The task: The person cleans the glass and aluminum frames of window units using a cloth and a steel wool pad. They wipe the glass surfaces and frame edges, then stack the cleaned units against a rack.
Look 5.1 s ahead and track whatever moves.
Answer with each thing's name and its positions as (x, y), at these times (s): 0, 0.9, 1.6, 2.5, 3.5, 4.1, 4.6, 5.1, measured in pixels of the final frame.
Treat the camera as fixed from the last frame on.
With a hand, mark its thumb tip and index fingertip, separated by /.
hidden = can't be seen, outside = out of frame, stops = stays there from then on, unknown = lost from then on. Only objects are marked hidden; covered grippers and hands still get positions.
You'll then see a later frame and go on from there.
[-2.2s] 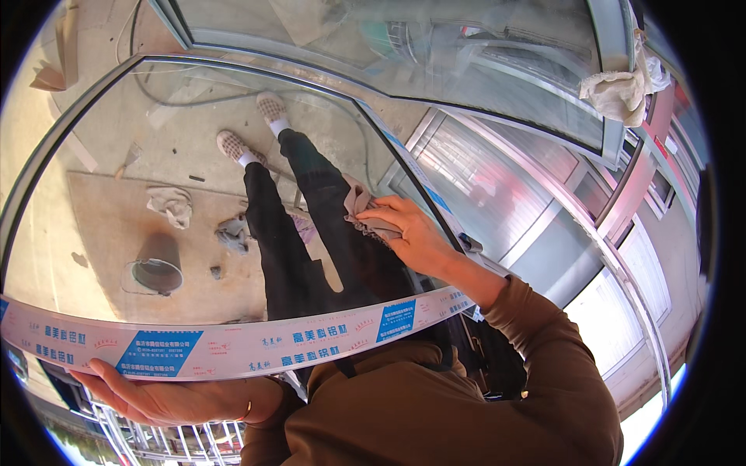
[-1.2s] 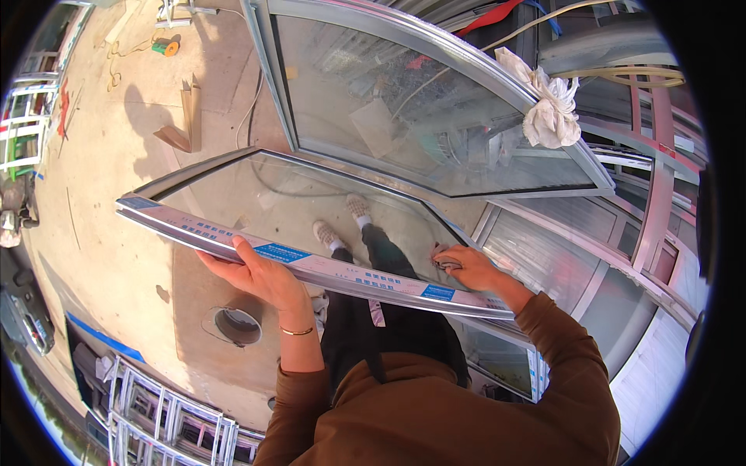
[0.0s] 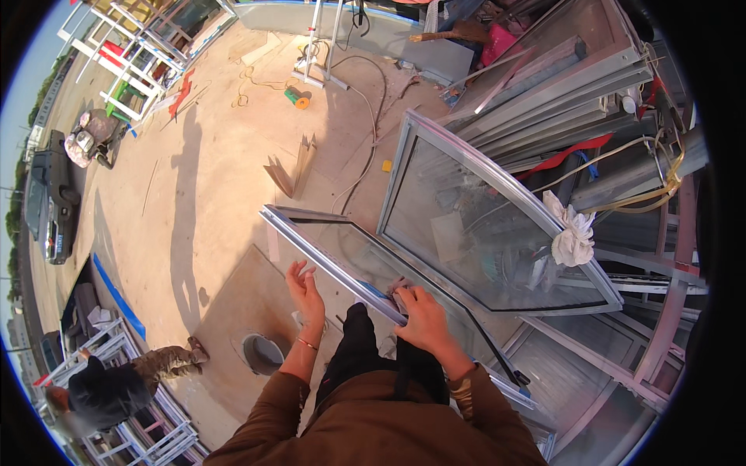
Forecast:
aluminum-framed glass window unit: (390, 285) (428, 305) (488, 354) (558, 410) (541, 396) (480, 350) (464, 321) (478, 323)
gray cloth with steel wool pad: (400, 291) (426, 300) (557, 340) (579, 395) hidden hidden hidden (553, 344)
left hand: (310, 273)/(293, 259) (292, 223)/(294, 212) (395, 300)/(392, 283) (523, 388)/(532, 368) (457, 343)/(462, 336) (380, 322)/(387, 314) (405, 289)/(414, 279) (475, 294)/(486, 282)
right hand: (399, 324)/(399, 291) (416, 332)/(422, 302) (549, 349)/(560, 328) (551, 416)/(580, 399) (567, 429)/(574, 414) (503, 373)/(507, 354) (500, 331)/(514, 306) (537, 349)/(556, 342)

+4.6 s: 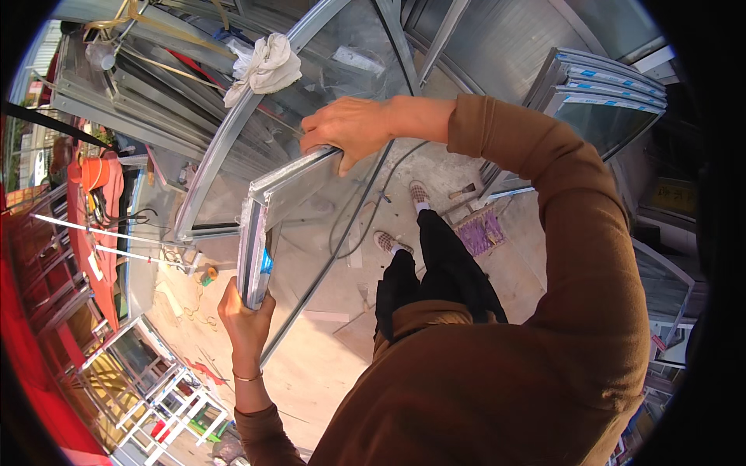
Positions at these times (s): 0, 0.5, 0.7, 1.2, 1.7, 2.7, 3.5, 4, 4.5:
aluminum-framed glass window unit: (315, 227) (345, 190) (361, 178) (365, 162) (381, 138) (383, 129) (390, 141) (383, 159) (386, 156)
gray cloth with steel wool pad: hidden (406, 69) (471, 120) (425, 137) (399, 116) (399, 93) (407, 175) (485, 270) (485, 285)
left hand: (267, 292)/(254, 288) (292, 209)/(279, 198) (306, 183)/(295, 169) (319, 160)/(308, 146) (348, 119)/(338, 106) (350, 118)/(338, 102) (355, 116)/(344, 97) (334, 181)/(327, 145) (331, 188)/(325, 152)
right hand: (348, 168)/(314, 155) (410, 92)/(405, 64) (463, 123)/(472, 102) (419, 143)/(434, 127) (389, 120)/(401, 106) (391, 110)/(403, 88) (405, 179)/(406, 169) (485, 265)/(492, 257) (485, 284)/(492, 276)

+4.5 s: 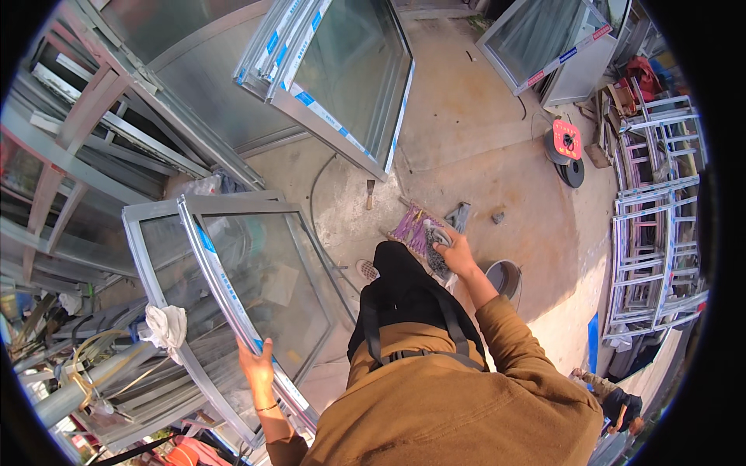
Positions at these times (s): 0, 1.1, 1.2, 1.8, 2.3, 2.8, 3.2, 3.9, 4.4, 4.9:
aluminum-framed glass window unit: (270, 285) (293, 280) (290, 276) (334, 273) (352, 247) (388, 194) (426, 137) (468, 31) (459, 31) (445, 40)
gray cloth with steel wool pad: (436, 245) (472, 237) (470, 234) (476, 232) (519, 226) (526, 173) (538, 161) (555, 187) (551, 201) (546, 191)
left hand: (269, 342)/(244, 328) (318, 378)/(306, 376) (319, 384)/(308, 382) (330, 387)/(315, 377) (337, 366)/(318, 347) (383, 320)/(359, 294) (427, 221)/(410, 201) (453, 36)/(449, 30) (442, 8)/(437, 5) (433, 6)/outside
right hand: (434, 245)/(433, 232) (469, 233)/(469, 218) (468, 231)/(468, 216) (472, 235)/(471, 221) (521, 218)/(522, 209) (527, 165)/(526, 160) (538, 154)/(536, 150) (556, 181)/(555, 179) (553, 196)/(551, 195) (548, 184)/(546, 182)

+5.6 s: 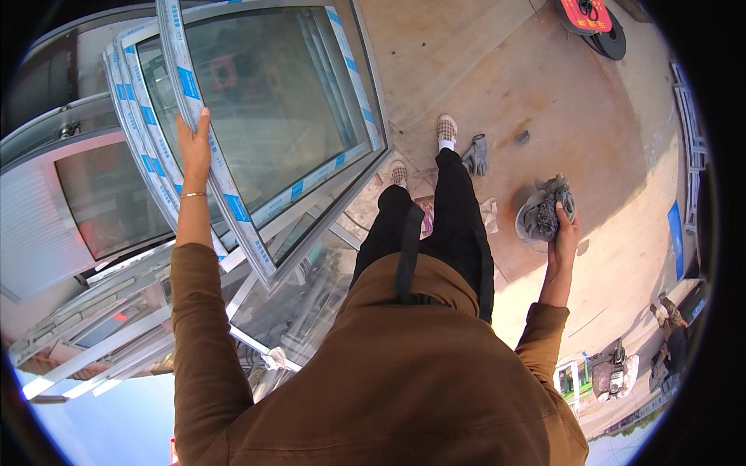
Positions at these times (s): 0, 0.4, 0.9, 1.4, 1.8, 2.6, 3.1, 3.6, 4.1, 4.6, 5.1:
aluminum-framed glass window unit: (280, 116) (266, 108) (235, 98) (216, 97) (233, 129) (275, 132) (273, 127) (285, 132) (327, 161) (350, 204) (335, 223)
gray cloth with steel wool pad: (550, 210) (547, 163) (446, 26) outside (149, 73) (159, 73) (155, 81) (162, 62) (188, 30) (274, 93) (344, 149)
left hand: (207, 109)/(197, 107) (201, 119)/(191, 118) (201, 122)/(188, 121) (206, 117)/(191, 127) (206, 105)/(196, 130) (200, 104)/(189, 120) (195, 108)/(187, 121) (196, 111)/(198, 113) (225, 159)/(242, 178) (312, 176)/(303, 198) (346, 215)/(344, 219)
right hand: (558, 203)/(558, 193) (556, 152)/(555, 141) (449, 10)/(444, 2) outside (139, 81)/(138, 79) (150, 86)/(149, 90) (147, 93)/(148, 97) (155, 73)/(154, 82) (173, 53)/(182, 57) (265, 106)/(266, 106) (348, 153)/(342, 155)

